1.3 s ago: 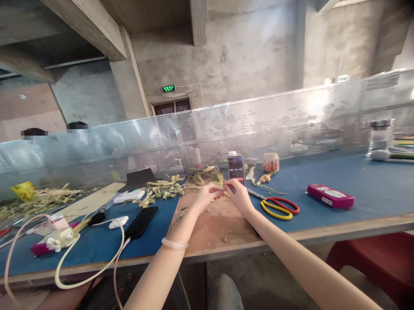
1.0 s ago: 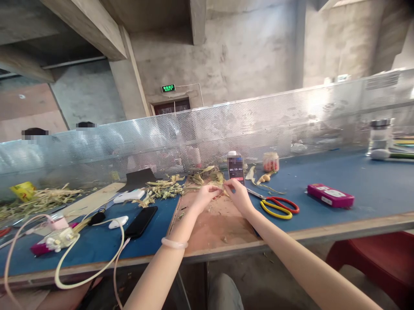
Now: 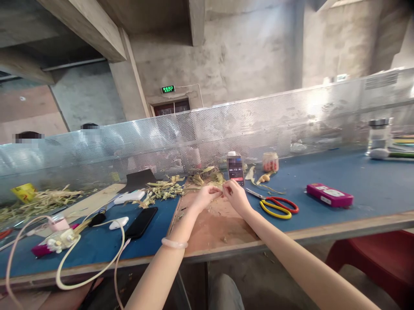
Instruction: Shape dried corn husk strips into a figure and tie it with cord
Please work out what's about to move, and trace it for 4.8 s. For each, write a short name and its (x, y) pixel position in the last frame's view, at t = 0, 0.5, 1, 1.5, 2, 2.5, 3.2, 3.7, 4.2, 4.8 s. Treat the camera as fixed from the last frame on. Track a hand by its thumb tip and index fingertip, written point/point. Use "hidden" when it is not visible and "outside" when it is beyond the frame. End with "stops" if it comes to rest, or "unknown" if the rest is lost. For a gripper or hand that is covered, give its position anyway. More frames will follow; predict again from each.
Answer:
right hand: (225, 189)/(225, 192) (229, 186)/(225, 188) (228, 185)/(223, 184) (226, 185)/(224, 185) (225, 187)/(222, 183) (224, 190)/(223, 189) (222, 191)/(223, 191) (225, 190)/(222, 189) (224, 190)/(221, 187) (220, 193)/(220, 191)

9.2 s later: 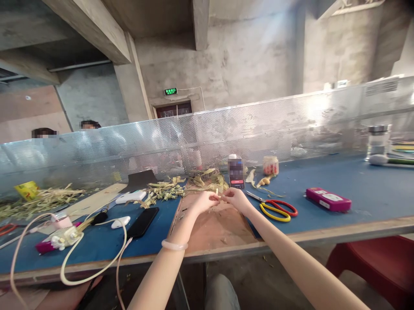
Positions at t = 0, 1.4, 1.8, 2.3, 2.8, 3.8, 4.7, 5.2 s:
left hand: (219, 204)/(221, 201) (220, 198)/(220, 195) (220, 200)/(218, 193) (223, 202)/(221, 193) (221, 197)/(220, 192) (220, 197)/(217, 190) (218, 195)/(217, 191) (217, 195)/(216, 191)
right hand: (221, 198)/(224, 197) (222, 196)/(218, 200) (221, 197)/(220, 200) (222, 196)/(221, 200) (222, 196)/(219, 200) (222, 195)/(218, 197) stops

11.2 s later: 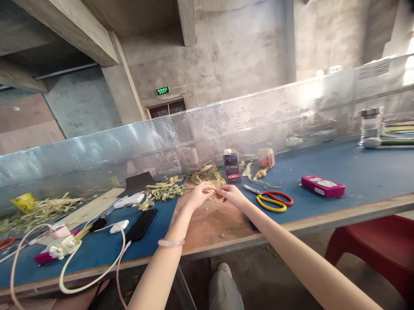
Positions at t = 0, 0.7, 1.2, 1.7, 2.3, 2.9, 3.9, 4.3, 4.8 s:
left hand: (216, 193)/(217, 191) (212, 187)/(213, 181) (206, 191)/(210, 183) (218, 191)/(218, 190) (217, 190)/(218, 185) (215, 184)/(218, 183) (219, 186)/(218, 186) (219, 186)/(221, 186) (220, 185)/(222, 186)
right hand: (216, 190)/(216, 195) (218, 189)/(220, 192) (227, 177)/(226, 181) unknown

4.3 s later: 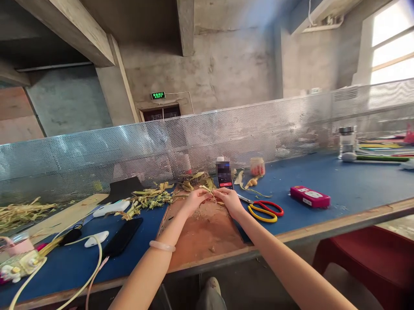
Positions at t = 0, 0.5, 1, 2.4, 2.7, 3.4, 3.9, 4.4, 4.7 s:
dried corn husk figure: (209, 192) (209, 192) (208, 190) (207, 193) (206, 195) (206, 196) (204, 195) (198, 187) (198, 188)
left hand: (212, 195)/(213, 194) (213, 194)/(214, 194) (212, 193)/(213, 191) (210, 191)/(209, 191) (209, 195)/(209, 195) (207, 195)/(207, 192) (208, 192)/(206, 193) (195, 182)/(196, 185) (196, 183)/(197, 185)
right hand: (214, 191)/(212, 193) (213, 192)/(213, 194) (214, 193)/(210, 194) (216, 191)/(211, 184) (214, 194)/(208, 194) (213, 194)/(208, 195) (211, 192)/(206, 194) (201, 180)/(196, 179) (196, 180)/(194, 181)

